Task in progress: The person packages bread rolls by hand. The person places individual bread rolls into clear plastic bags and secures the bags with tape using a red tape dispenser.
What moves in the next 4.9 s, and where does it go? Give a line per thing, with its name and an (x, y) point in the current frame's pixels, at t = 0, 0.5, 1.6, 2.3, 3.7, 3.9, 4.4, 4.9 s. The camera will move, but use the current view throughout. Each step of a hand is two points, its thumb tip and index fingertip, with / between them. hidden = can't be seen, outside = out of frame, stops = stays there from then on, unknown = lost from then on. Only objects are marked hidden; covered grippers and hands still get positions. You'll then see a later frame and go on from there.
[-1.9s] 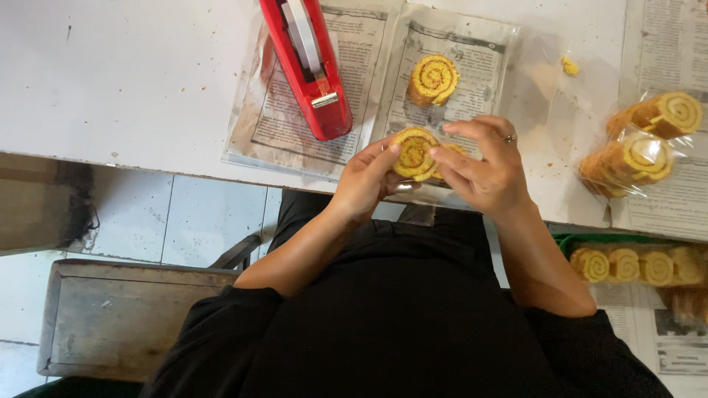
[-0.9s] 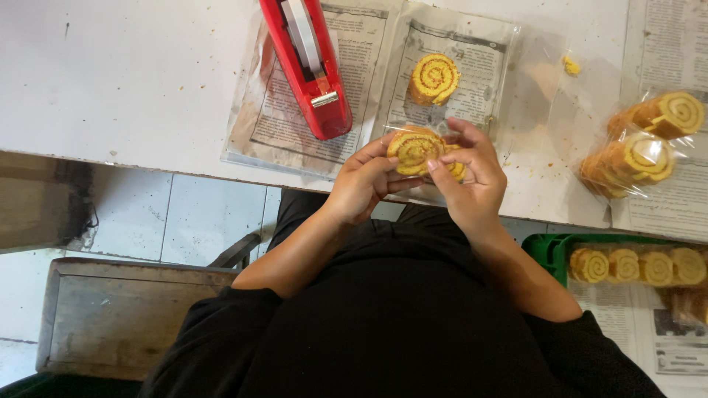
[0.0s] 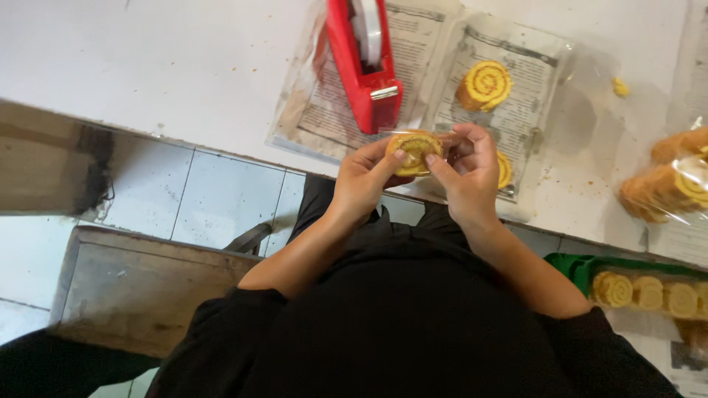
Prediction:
yellow spiral bread roll: (414, 154) (365, 160) (385, 173) (415, 177) (514, 161) (506, 161) stops
clear plastic wrapper: (418, 151) (376, 157) (396, 169) (417, 172) (505, 160) (496, 162) stops
clear plastic wrapper: hidden hidden hidden hidden hidden hidden (570, 158) (476, 138)
left hand: (403, 149)/(403, 135) (356, 158)/(368, 144) (376, 164)/(380, 148) (409, 166)/(410, 149) (482, 156)/(476, 132) (477, 162)/(469, 137) (485, 138)/(489, 117) (468, 119)/(475, 101)
right hand: (424, 154)/(456, 128) (383, 80)/(386, 78) (404, 103)/(411, 115) (427, 175)/(426, 172) (522, 158)/(538, 137) (509, 163)/(533, 145) (572, 141)/(568, 143) (483, 161)/(487, 147)

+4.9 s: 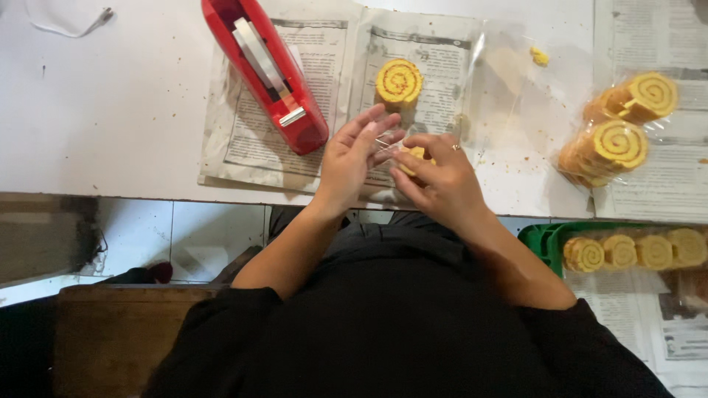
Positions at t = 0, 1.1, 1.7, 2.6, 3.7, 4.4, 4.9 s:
yellow spiral bread roll: (398, 82) (401, 82) (376, 140) (381, 165) (377, 164) (362, 163) (305, 177)
clear plastic wrapper: (386, 144) (351, 154) (372, 163) (383, 191) (379, 164) (358, 164) (303, 176)
left hand: (374, 127)/(381, 105) (354, 154)/(342, 110) (358, 160)/(349, 112) (355, 156)/(376, 137) (368, 176)/(371, 141) (348, 171)/(351, 144) (282, 185)/(296, 165)
right hand: (396, 165)/(394, 152) (390, 101)/(404, 56) (366, 167)/(377, 110) (389, 170)/(388, 166) (385, 171)/(396, 169) (366, 167)/(397, 138) (292, 101)/(295, 102)

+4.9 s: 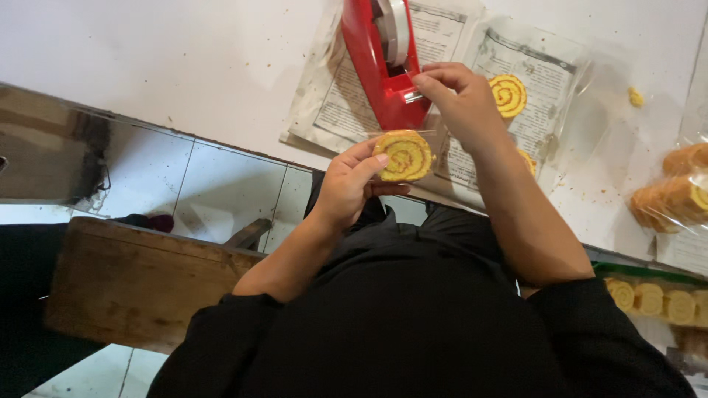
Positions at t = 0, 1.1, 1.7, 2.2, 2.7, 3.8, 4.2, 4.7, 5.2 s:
yellow spiral bread roll: (403, 157) (431, 165) (466, 176) (525, 156) (538, 165) (537, 159) stops
yellow spiral bread roll: (506, 96) (506, 96) (506, 96) (506, 96) (506, 96) (506, 96) (501, 94) (536, 91) (480, 146)
clear plastic wrapper: (407, 155) (431, 163) (470, 174) (523, 156) (535, 165) stops
clear plastic wrapper: hidden hidden hidden hidden hidden (496, 130) (448, 136) (456, 144) (475, 170)
left hand: (387, 159)/(400, 143) (417, 165)/(425, 142) (450, 179)/(459, 157) (505, 154)/(501, 136) (521, 165)/(505, 138) (489, 117)/(494, 94) (451, 123)/(462, 109) (456, 123)/(470, 109) (463, 139)/(473, 126)
right hand: (423, 78)/(418, 80) (436, 168)/(439, 160) (462, 164)/(530, 110) (534, 156)/(553, 133) (556, 168)/(571, 154) (511, 144)/(512, 135) (493, 121)/(507, 71) (528, 116)/(550, 64) (496, 161)/(529, 95)

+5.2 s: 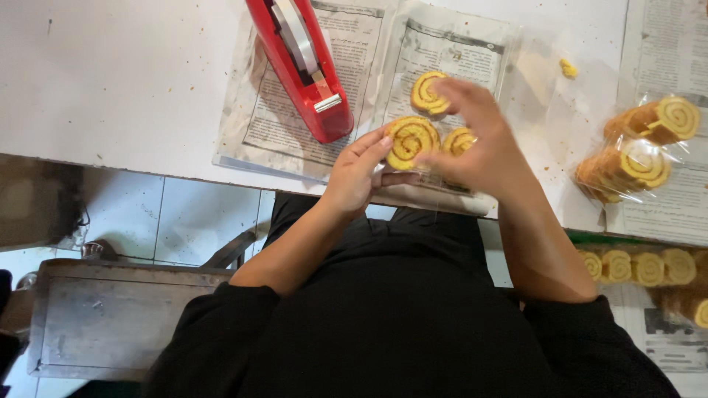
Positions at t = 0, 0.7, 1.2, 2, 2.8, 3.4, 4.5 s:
yellow spiral bread roll: (410, 143) (414, 163) (412, 157) (419, 164) (324, 169) (328, 172) (362, 177)
clear plastic wrapper: (407, 168) (405, 208) (414, 176) (420, 166) (325, 169) (328, 173) (356, 177)
left hand: (388, 140)/(399, 124) (389, 147)/(408, 142) (404, 160)/(407, 133) (393, 163)/(414, 141) (300, 169)/(312, 149) (304, 171)/(310, 148) (346, 177)/(353, 151)
right hand: (411, 161)/(430, 92) (435, 170)/(427, 166) (421, 203)/(425, 199) (432, 162)/(471, 148) (311, 84)/(317, 90) (330, 110)/(342, 122) (358, 166)/(382, 138)

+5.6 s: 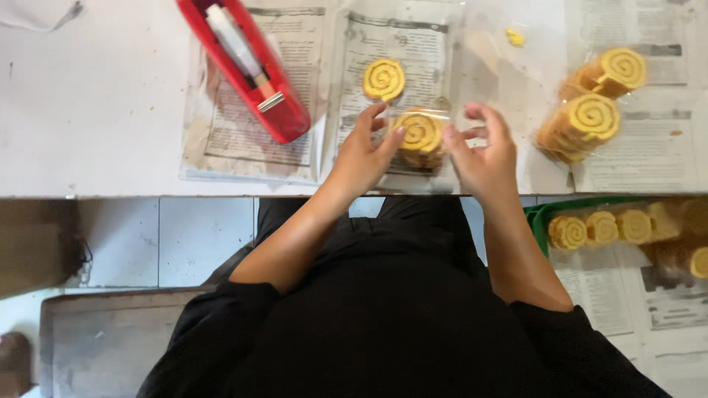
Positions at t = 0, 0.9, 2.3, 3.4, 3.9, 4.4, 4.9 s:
yellow spiral bread roll: (418, 132) outside (674, 118) hidden hidden hidden hidden
yellow spiral bread roll: (384, 80) (384, 80) (384, 80) (384, 80) (384, 80) (382, 91) (362, 126)
clear plastic wrapper: (420, 129) outside (673, 120) hidden hidden hidden hidden
clear plastic wrapper: hidden hidden hidden (464, 115) (339, 133) (336, 143) (363, 156)
left hand: (406, 133)/(386, 107) (683, 55)/outside (651, 119)/(668, 87) (369, 141)/(371, 128) (339, 128)/(346, 109) (333, 133)/(337, 125) (332, 126)/(360, 121)
right hand: (442, 133)/(469, 110) outside (681, 138)/outside (452, 114)/(457, 113) (366, 132)/(371, 124) (376, 99)/(393, 74) (356, 129)/(381, 105)

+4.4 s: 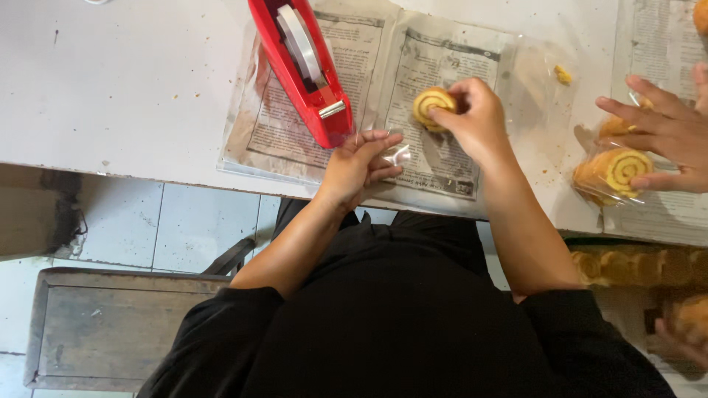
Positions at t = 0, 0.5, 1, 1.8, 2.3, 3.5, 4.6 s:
yellow spiral bread roll: (435, 108) (415, 141) (418, 160) (418, 156) (412, 161) (332, 180) (396, 181)
clear plastic wrapper: (382, 153) (407, 169) (418, 193) (424, 161) (411, 164) (334, 178) (396, 181)
left hand: (382, 143)/(385, 135) (382, 136)/(409, 134) (386, 143)/(414, 148) (409, 155)/(416, 139) (389, 155)/(406, 144) (316, 181)/(331, 163) (391, 175)/(398, 163)
right hand: (428, 116)/(448, 93) (413, 144)/(441, 124) (441, 122)/(446, 108) (433, 173)/(439, 173) (419, 162)/(453, 155) (344, 119)/(354, 124) (409, 167)/(407, 160)

